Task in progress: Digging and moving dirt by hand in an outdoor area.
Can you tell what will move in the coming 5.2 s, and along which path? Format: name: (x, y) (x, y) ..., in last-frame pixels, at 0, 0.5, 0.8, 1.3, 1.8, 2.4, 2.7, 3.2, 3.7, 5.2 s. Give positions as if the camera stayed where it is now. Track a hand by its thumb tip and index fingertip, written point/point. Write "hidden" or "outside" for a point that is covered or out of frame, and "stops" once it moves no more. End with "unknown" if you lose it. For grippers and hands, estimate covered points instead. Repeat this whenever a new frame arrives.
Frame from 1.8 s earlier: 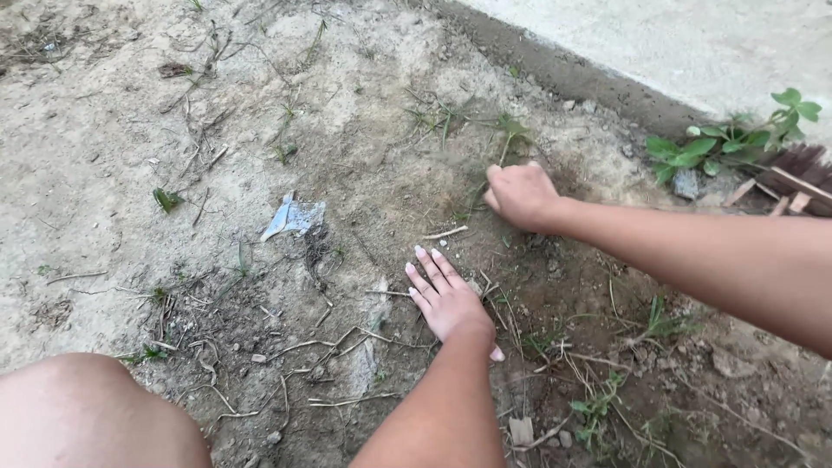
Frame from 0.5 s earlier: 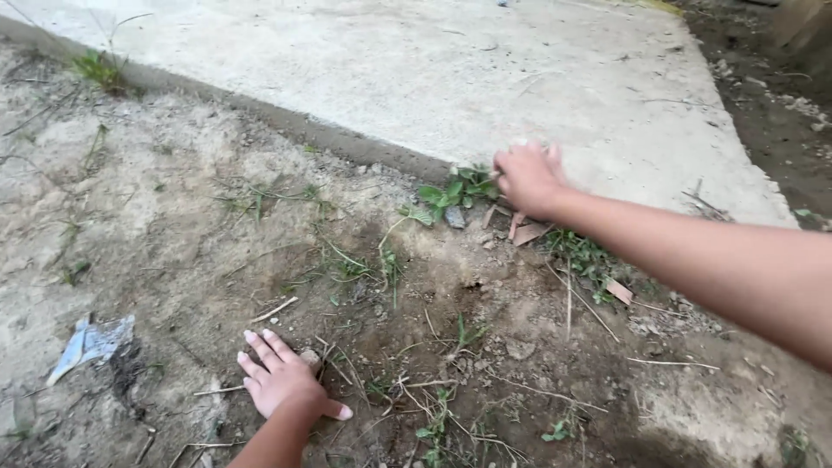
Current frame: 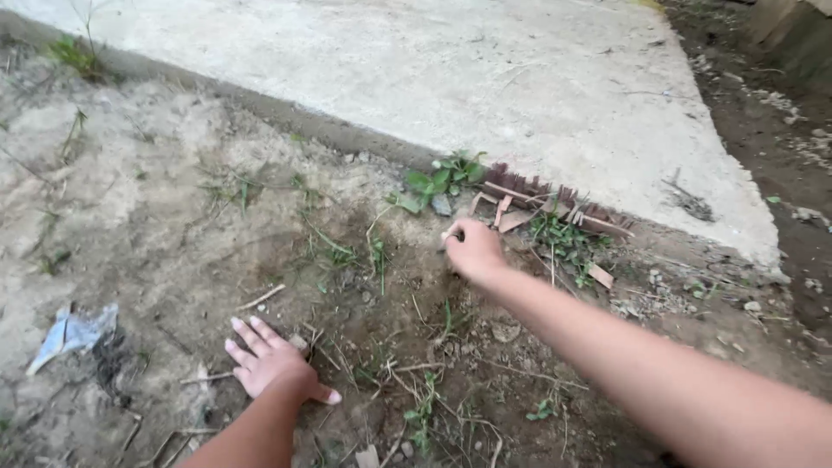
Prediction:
broad-leaved green weed: (429, 183) (429, 183) (429, 183) (429, 183) (428, 192) (395, 187) (366, 239) stops
gray stone: (441, 204) (441, 204) (441, 204) (441, 204) (441, 204) (441, 204) (441, 204) (441, 204) (404, 251) (381, 357)
small leafy sprig: (458, 238) (479, 274) stops
long stem with oval leaf: hidden hidden (455, 185) (418, 262) (387, 308) stops
left hand: (337, 397)/(246, 316) (343, 400)/(250, 321) (347, 398)/(252, 323) (349, 391)/(257, 315) (348, 397)/(254, 320) (347, 396)/(254, 319) (348, 394)/(253, 318) (353, 390)/(258, 317) (349, 388)/(254, 314) (345, 386)/(254, 309)
right hand: (447, 237)/(452, 239) (456, 174)/(477, 167) (467, 187)/(473, 204) (413, 247)/(424, 266) (448, 188)/(444, 189) (408, 199)/(410, 171) (446, 180)/(475, 171) (473, 185)/(478, 186) (455, 219)/(471, 232) (582, 259)/(600, 270)

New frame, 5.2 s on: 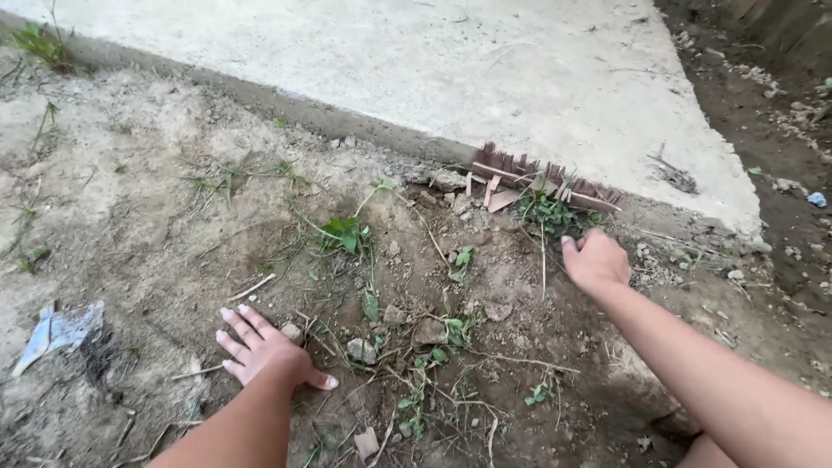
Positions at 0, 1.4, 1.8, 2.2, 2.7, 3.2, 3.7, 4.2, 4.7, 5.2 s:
bushy small-leaved weed: (551, 214) (484, 328) (492, 328) (499, 321) stops
grass tuft with soil-covered roots: hidden (537, 194) (537, 194) (537, 194) (537, 194) (537, 194) (534, 171) (530, 182) (523, 186) (517, 190)
tan square wood piece: hidden (540, 183) (540, 183) (540, 183) (540, 183) (540, 183) (540, 183) (541, 190) (542, 197) (537, 205)
left hand: (331, 379)/(234, 308) (336, 384)/(242, 311) (336, 386)/(242, 310) (336, 384)/(240, 310) (455, 296)/(411, 260) (531, 209)/(504, 211) (537, 184)/(521, 185) (533, 195)/(514, 187) (518, 192)/(503, 182) (528, 193)/(516, 199)
right hand: (565, 240)/(583, 250) (479, 379)/(492, 381) (475, 386)/(489, 381) (474, 384)/(488, 377) (513, 381)/(514, 362) (575, 318)/(570, 321) (567, 285)/(564, 296) (542, 240)/(546, 257) (555, 277)/(555, 273) (539, 223)/(533, 218)

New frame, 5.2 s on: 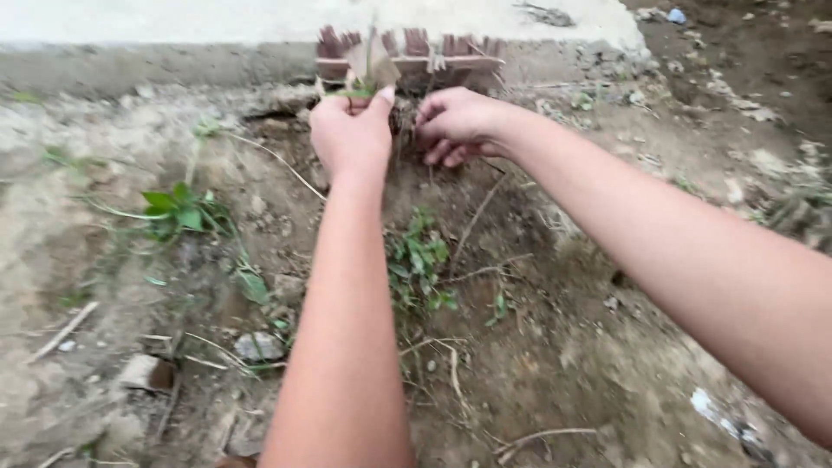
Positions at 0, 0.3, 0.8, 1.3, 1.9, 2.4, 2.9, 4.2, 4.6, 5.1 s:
grass tuft with soil-covered roots: (364, 88) (394, 124) (413, 142) (391, 167) (416, 203) stops
tan square wood piece: (372, 61) (380, 99) hidden hidden hidden hidden hidden hidden hidden hidden
left hand: (387, 97)/(377, 111) (395, 111)/(395, 130) (385, 123)/(374, 130) (363, 133)/(355, 138) (415, 126)/(413, 136) (423, 152)/(432, 139) (381, 124)/(393, 102) (359, 134)/(357, 138) (356, 131)/(349, 128) (355, 128)/(352, 129)
right hand: (418, 136)/(411, 133) (435, 145)/(417, 138) (455, 134)/(457, 145) (511, 108)/(518, 103) (543, 81)/(545, 97) (533, 118)/(557, 130) (559, 99)/(591, 116) (598, 80)/(614, 86) (579, 85)/(590, 88) (586, 106)/(613, 83)

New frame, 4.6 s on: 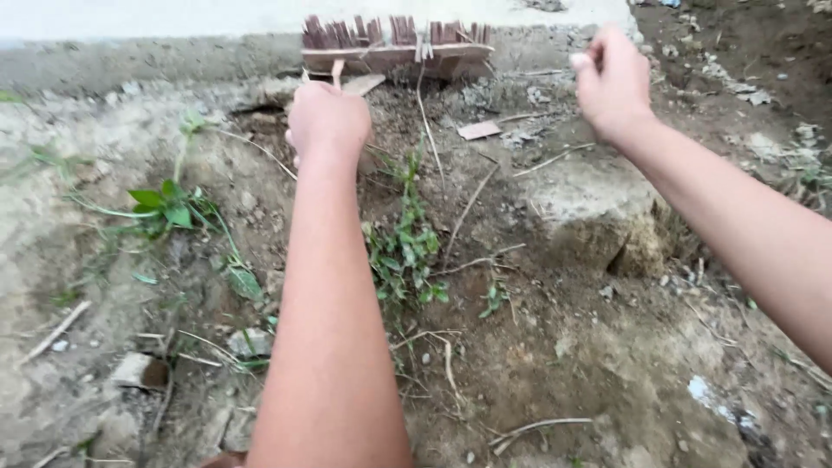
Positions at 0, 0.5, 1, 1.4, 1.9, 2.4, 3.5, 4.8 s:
left hand: (349, 100)/(343, 98) (349, 97)/(346, 100) (349, 100)/(345, 98) (350, 95)/(345, 97) (357, 106)/(351, 101) (364, 108)/(367, 106) (372, 112)/(371, 112) (529, 121)/(515, 118)
right hand: (585, 52)/(597, 54) (592, 74)/(622, 49) (639, 81)/(651, 90) (652, 90)/(653, 105) (626, 77)/(659, 91) (619, 64)/(634, 66) (515, 103)/(532, 93) (730, 144)/(763, 167)

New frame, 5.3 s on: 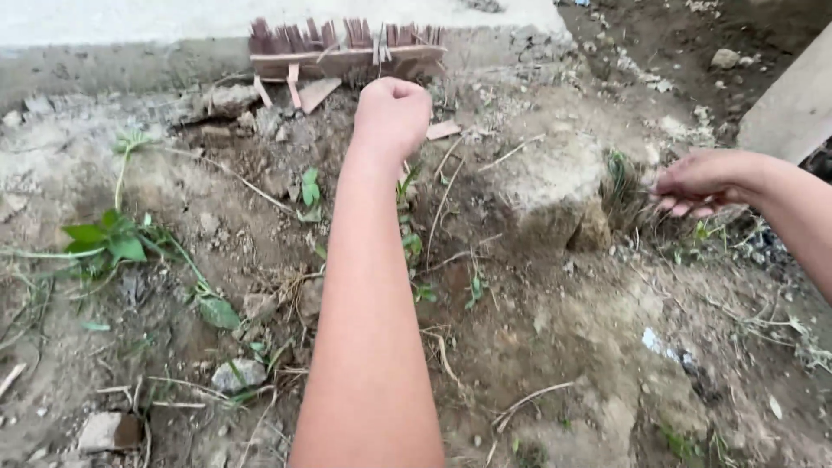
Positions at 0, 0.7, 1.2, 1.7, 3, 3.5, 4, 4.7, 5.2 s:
wiry pale grass clump: (624, 185) (624, 185) (588, 133) (615, 124) (778, 325) (743, 365) (756, 385) stops
left hand: (418, 104)/(423, 105) (385, 103)/(391, 107) (450, 100)/(436, 78) (471, 115)/(465, 70) (589, 157)/(553, 126) (674, 354)/(660, 339) (661, 398)/(627, 377) (654, 394)/(644, 407) (645, 403)/(625, 397)
right hand: (652, 186)/(653, 206) (619, 137)/(650, 164) (604, 136)/(619, 148) (625, 142)/(620, 156) (729, 289)/(738, 318) (727, 360)/(722, 366) (698, 399)/(726, 426) (675, 421)/(686, 441) (715, 416)/(733, 435)

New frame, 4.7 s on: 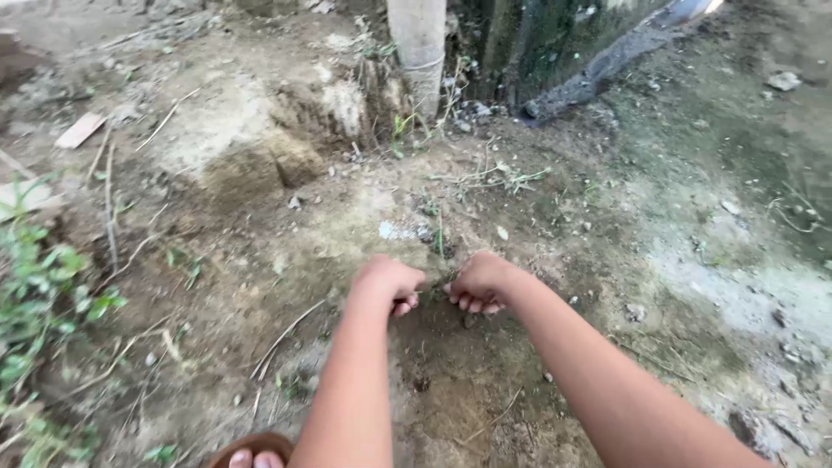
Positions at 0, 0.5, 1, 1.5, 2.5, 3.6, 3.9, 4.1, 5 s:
left hand: (415, 280)/(411, 294) (409, 291)/(400, 295) (423, 233)/(424, 240) (481, 247)/(449, 258) (425, 193)/(408, 215) (456, 251)/(454, 266) (417, 212)/(415, 228) (421, 214)/(418, 229) (434, 207)/(428, 220)
right hand: (447, 290)/(458, 299) (460, 270)/(472, 276) (507, 270)/(525, 273) (492, 317)/(508, 316) (514, 231)/(523, 240) (484, 187)/(486, 170) (481, 179)/(491, 175) (488, 174)/(489, 177) (518, 164)/(527, 162)

